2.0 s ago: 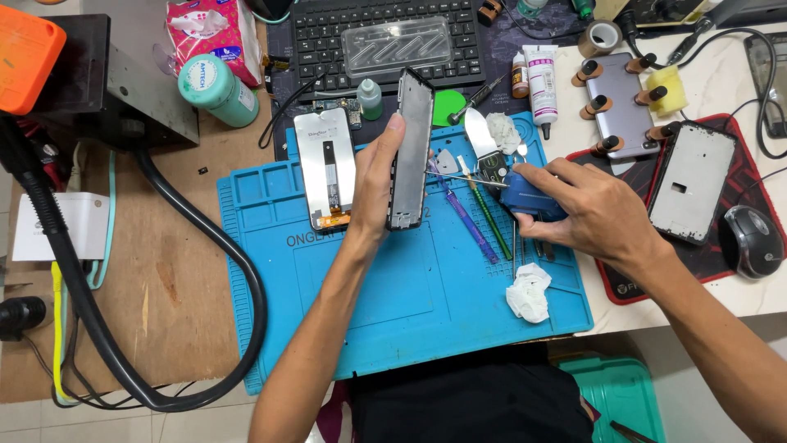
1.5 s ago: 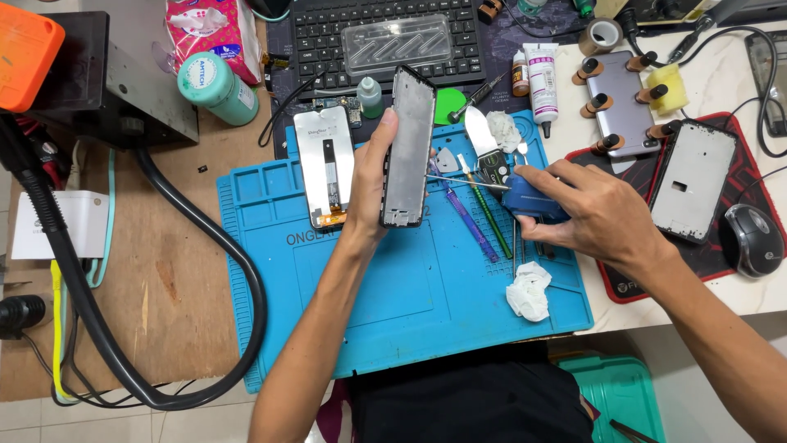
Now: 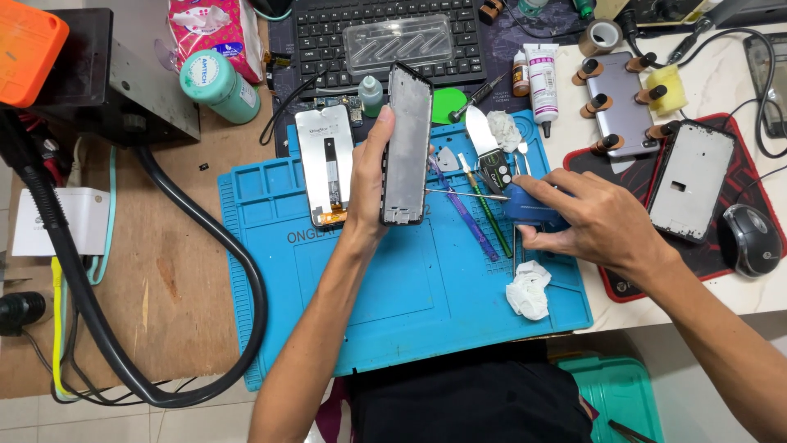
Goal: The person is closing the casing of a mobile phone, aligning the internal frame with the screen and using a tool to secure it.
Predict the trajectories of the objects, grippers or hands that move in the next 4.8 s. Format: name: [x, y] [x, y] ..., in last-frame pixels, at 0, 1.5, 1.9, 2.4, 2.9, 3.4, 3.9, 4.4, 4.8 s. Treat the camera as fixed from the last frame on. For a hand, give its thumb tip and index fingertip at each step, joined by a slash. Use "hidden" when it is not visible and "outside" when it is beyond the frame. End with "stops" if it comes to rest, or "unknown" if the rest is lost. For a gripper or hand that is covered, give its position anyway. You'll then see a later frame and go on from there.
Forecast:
black phone frame with silver inner plate: [407, 145] [421, 154] [421, 153] [425, 158] [424, 157] [424, 154] [426, 157] stops
blue rotary tool with thin metal shaft: [529, 206] [554, 174] [545, 185] [563, 164] [560, 169] [570, 163] [576, 151] stops
left hand: [388, 113]/[433, 147] [414, 127]/[444, 160] [413, 126]/[439, 158] [420, 129]/[449, 170] [410, 123]/[455, 147] [410, 122]/[453, 140] [417, 128]/[453, 161] [411, 125]/[455, 143] [424, 133]/[450, 165]
right hand: [521, 230]/[520, 182] [539, 193]/[549, 145] [534, 203]/[538, 158] [548, 184]/[563, 132] [546, 189]/[559, 141] [554, 182]/[571, 134] [555, 174]/[579, 123] [566, 172]/[586, 123] [557, 181]/[579, 127]

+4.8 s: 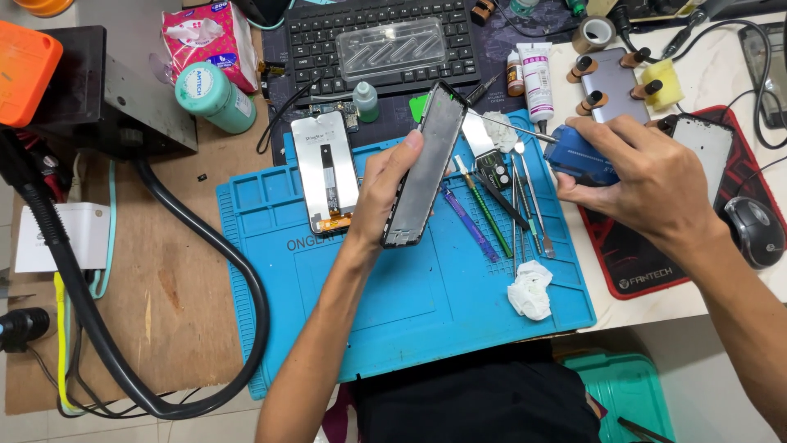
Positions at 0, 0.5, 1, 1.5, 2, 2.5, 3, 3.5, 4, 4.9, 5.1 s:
blue rotary tool with thin metal shaft: [575, 155] [570, 161] [569, 165] [570, 159] [565, 168] [559, 174] [561, 172] [561, 170] [562, 171] [553, 181] [552, 184]
left hand: [418, 139]/[446, 169] [423, 140]/[443, 178] [434, 146]/[423, 185] [435, 143]/[420, 185] [433, 144]/[425, 184] [433, 142]/[432, 183] [406, 128]/[444, 168] [413, 132]/[447, 171] stops
right hand: [554, 181]/[575, 126] [555, 182]/[574, 135] [553, 187]/[568, 139] [555, 179]/[570, 134] [547, 192]/[561, 143] [547, 194]/[556, 149] [548, 189]/[562, 144] [547, 188]/[558, 144] [545, 191]/[560, 145] [539, 200]/[548, 152] [540, 202]/[547, 155]

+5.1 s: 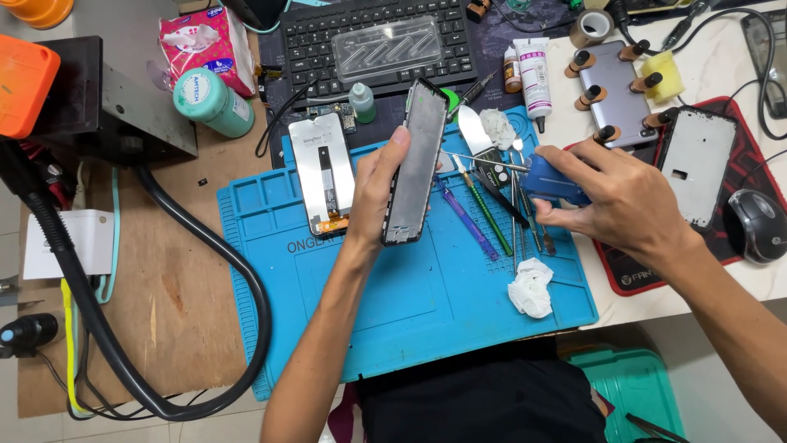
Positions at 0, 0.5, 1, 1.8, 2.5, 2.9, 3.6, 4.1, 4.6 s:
black phone frame with silver inner plate: [416, 162] [416, 161] [414, 161] [415, 162] [414, 161] [412, 160] [409, 159] [408, 159] [394, 154]
blue rotary tool with thin metal shaft: [550, 181] [548, 182] [546, 181] [546, 181] [542, 191] [539, 198] [535, 204] [535, 198] [529, 213]
left hand: [404, 134]/[437, 169] [408, 136]/[407, 178] [407, 137]/[406, 179] [409, 138]/[424, 175] [405, 137]/[423, 172] [401, 134]/[432, 166] [391, 130]/[435, 156] [389, 131]/[430, 159] [366, 124]/[416, 132]
right hand: [538, 200]/[544, 152] [535, 202]/[541, 154] [533, 202]/[540, 155] [533, 203]/[540, 157] [533, 210]/[535, 161] [529, 217]/[532, 169] [522, 226]/[525, 179] [523, 220]/[527, 171] [516, 237]/[518, 189]

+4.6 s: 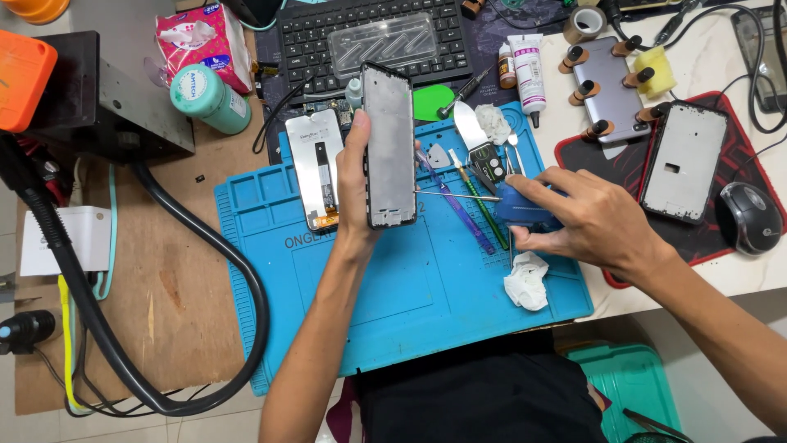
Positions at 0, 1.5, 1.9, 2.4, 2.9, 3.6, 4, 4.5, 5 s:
black phone frame with silver inner plate: [390, 146] [388, 144] [391, 146] [387, 145] [382, 142] [374, 126] [359, 122] [366, 127] [373, 128]
blue rotary tool with thin metal shaft: [524, 206] [527, 210] [526, 209] [526, 213] [525, 217] [538, 226] [514, 237] [509, 237] [506, 235]
left hand: [362, 116]/[411, 125] [357, 119]/[409, 123] [366, 120]/[415, 137] [362, 122]/[411, 129] [351, 117]/[401, 120] [325, 125]/[399, 97] [321, 146]/[381, 103] [340, 170]/[367, 113] [353, 175]/[377, 115]
right hand: [512, 230]/[513, 182] [517, 236]/[516, 186] [517, 234]/[516, 185] [515, 240]/[514, 192] [516, 247]/[513, 197] [524, 250]/[524, 199] [499, 261]/[501, 209] [496, 258]/[495, 210] [495, 258]/[495, 207]

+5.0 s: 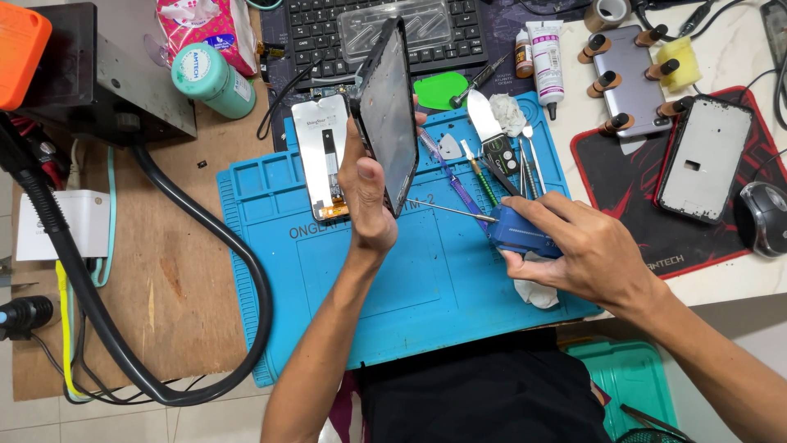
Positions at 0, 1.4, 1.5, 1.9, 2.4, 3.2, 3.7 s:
black phone frame with silver inner plate: [387, 116] [361, 118] [360, 117] [353, 120] [340, 123] [348, 118] [353, 120]
left hand: [366, 165]/[391, 101] [339, 166]/[350, 98] [338, 167]/[351, 97] [328, 162]/[363, 97] [306, 157]/[355, 96] [319, 163]/[356, 94] [327, 167]/[354, 95]

